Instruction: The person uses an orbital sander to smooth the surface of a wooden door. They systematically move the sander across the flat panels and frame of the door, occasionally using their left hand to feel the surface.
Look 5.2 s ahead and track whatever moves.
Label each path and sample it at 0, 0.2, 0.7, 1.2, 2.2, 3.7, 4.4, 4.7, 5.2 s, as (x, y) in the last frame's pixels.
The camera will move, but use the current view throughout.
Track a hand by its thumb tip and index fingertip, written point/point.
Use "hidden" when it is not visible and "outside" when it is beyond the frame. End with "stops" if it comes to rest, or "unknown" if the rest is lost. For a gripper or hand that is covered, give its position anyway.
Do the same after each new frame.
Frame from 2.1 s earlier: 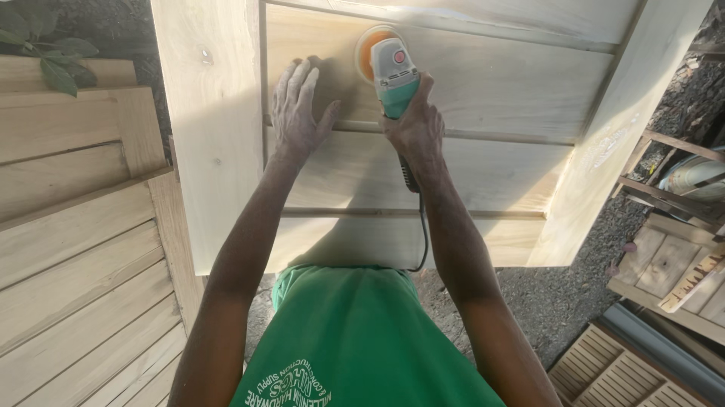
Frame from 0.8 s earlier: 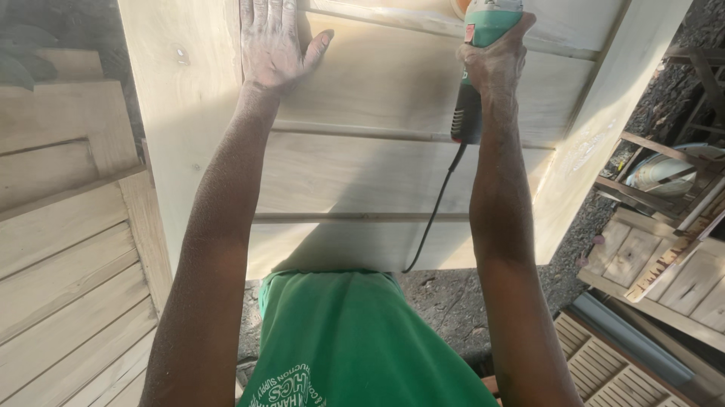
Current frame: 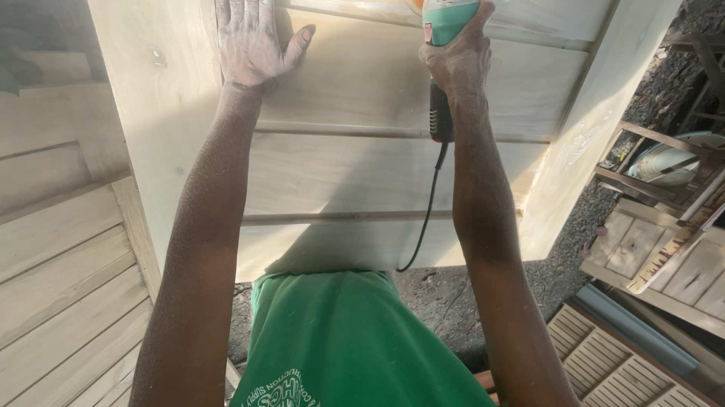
teal and grey corded sander with orange disc: (449, 37) (477, 43) (509, 48) (349, 24) (308, 5) outside outside outside outside
left hand: (312, 27)/outside (313, 27)/outside (386, 72)/(367, 21) (335, 24)/(353, 31) (296, 7)/(315, 9) outside outside outside outside
right hand: (428, 44)/(481, 2) (458, 51)/(509, 12) (487, 55)/(540, 28) (331, 27)/outside (297, 18)/outside (258, 3)/outside outside outside outside

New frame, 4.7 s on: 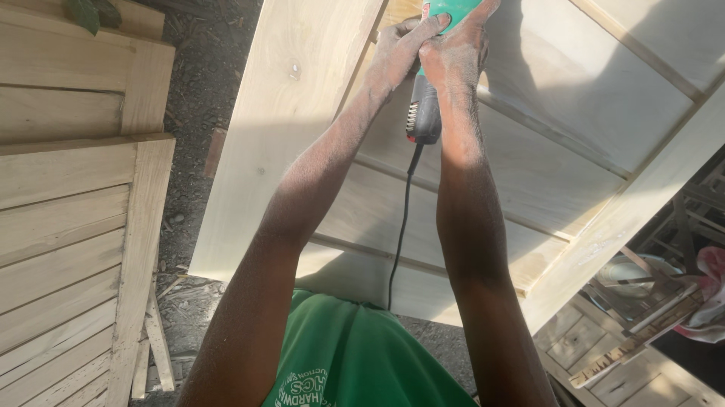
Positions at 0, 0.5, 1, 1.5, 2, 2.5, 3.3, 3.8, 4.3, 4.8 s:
teal and grey corded sander with orange disc: (445, 25) (457, 6) (446, 23) (410, 102) (455, 135) (467, 78) (430, 121) (442, 103) (466, 76) (482, 55)
left hand: (438, 25)/(441, 41) outside/(456, 19) (440, 17)/(439, 38) (403, 105)/(411, 107) (448, 135)/(451, 139) (459, 87)/(461, 93) (436, 119)/(444, 114) (448, 104)/(451, 103) (476, 73)/(472, 80) (491, 56)/(479, 65)
right hand: (434, 38)/outside (454, 9)/outside (436, 27)/outside (392, 104)/(443, 79) (437, 131)/(484, 118) (459, 81)/(506, 55) (421, 120)/(458, 90) (431, 101)/(468, 80) (458, 73)/(496, 45) (474, 58)/(526, 19)

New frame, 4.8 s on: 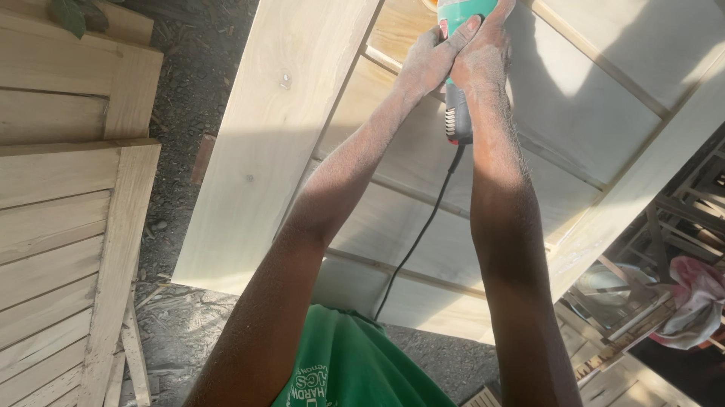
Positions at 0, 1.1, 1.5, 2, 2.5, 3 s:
teal and grey corded sander with orange disc: (464, 29) (469, 86) (477, 100) (455, 84) (484, 115) (555, 155)
left hand: (473, 25)/(461, 42) (397, 61)/(408, 25) (382, 66)/(379, 31) (385, 64)/(384, 25) (378, 62)/(378, 25) (384, 62)/(382, 27)
right hand: (457, 34)/outside (450, 92)/(505, 66) (460, 111)/(516, 83) (439, 93)/(477, 75) (468, 118)/(518, 101) (535, 154)/(579, 151)

